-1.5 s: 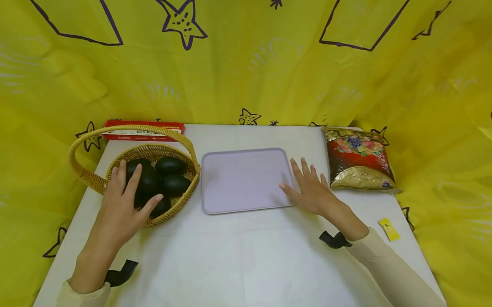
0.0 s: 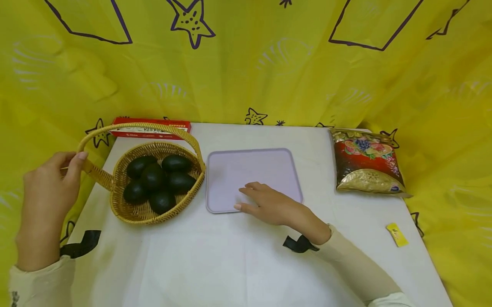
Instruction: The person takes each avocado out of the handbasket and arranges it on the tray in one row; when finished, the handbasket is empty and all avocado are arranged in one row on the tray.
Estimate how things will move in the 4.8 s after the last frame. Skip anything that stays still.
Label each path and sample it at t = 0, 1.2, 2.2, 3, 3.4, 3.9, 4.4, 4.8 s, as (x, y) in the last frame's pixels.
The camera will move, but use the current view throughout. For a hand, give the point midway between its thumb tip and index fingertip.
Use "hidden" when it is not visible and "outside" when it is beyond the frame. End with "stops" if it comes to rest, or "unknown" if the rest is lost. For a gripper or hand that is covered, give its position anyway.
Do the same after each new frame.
right hand: (242, 199) (210, 190) (173, 176) (159, 174) (153, 177) stops

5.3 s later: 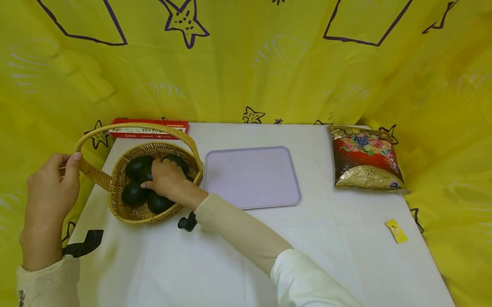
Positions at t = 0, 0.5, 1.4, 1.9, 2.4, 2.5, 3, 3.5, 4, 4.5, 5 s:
dark green avocado: (148, 175) (148, 176) (143, 175) (142, 189) (156, 194) (162, 194) (185, 188) (217, 178) (222, 168) (220, 158) (220, 157)
right hand: (151, 178) (153, 179) (146, 174) (145, 187) (159, 195) (164, 194) (192, 188) (224, 178) (229, 167) (227, 157) (227, 154)

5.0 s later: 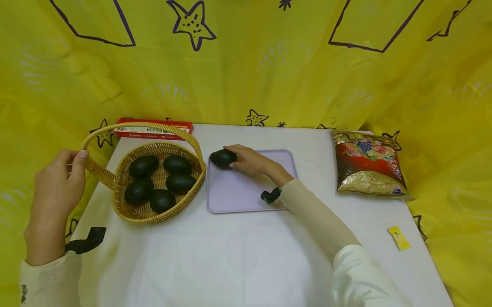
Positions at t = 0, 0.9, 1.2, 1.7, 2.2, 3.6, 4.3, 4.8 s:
right hand: (230, 155) (229, 153) (224, 152) (203, 170) (181, 178) (184, 188) (178, 182) (175, 179)

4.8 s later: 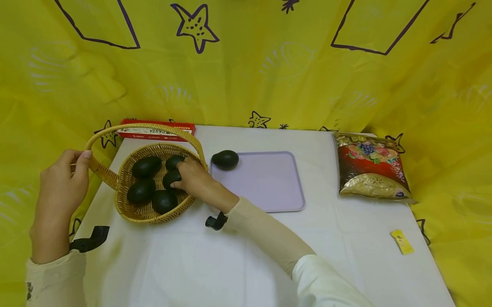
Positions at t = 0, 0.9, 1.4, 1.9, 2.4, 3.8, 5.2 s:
dark green avocado: (174, 180) (195, 183) (239, 172) (257, 161) (255, 160) stops
right hand: (178, 180) (200, 182) (246, 169) (264, 159) (262, 157) (264, 155) (183, 177)

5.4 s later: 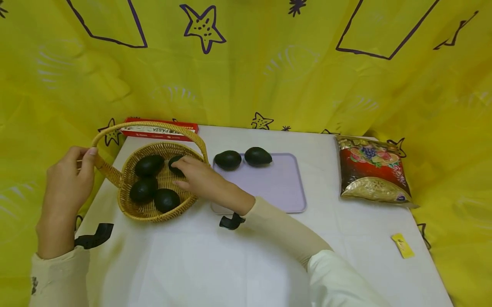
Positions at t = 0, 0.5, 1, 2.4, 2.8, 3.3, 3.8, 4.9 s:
dark green avocado: (178, 165) (178, 165) (174, 165) (174, 166) (172, 166) (166, 165) (167, 175) (255, 173)
right hand: (176, 174) (181, 167) (186, 164) (183, 166) (181, 169) (173, 165) (170, 172) (265, 170)

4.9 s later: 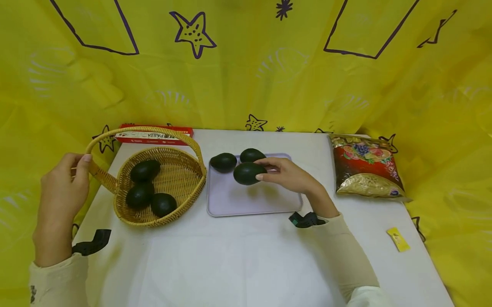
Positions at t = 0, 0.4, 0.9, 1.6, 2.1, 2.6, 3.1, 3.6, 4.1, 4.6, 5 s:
dark green avocado: (249, 173) (277, 162) (280, 159) (280, 159) (282, 159) (282, 160) (281, 160) (282, 165) stops
right hand: (259, 170) (287, 161) (291, 157) (289, 157) (290, 157) (290, 158) (291, 155) (283, 151) (256, 168) (208, 191) (176, 195)

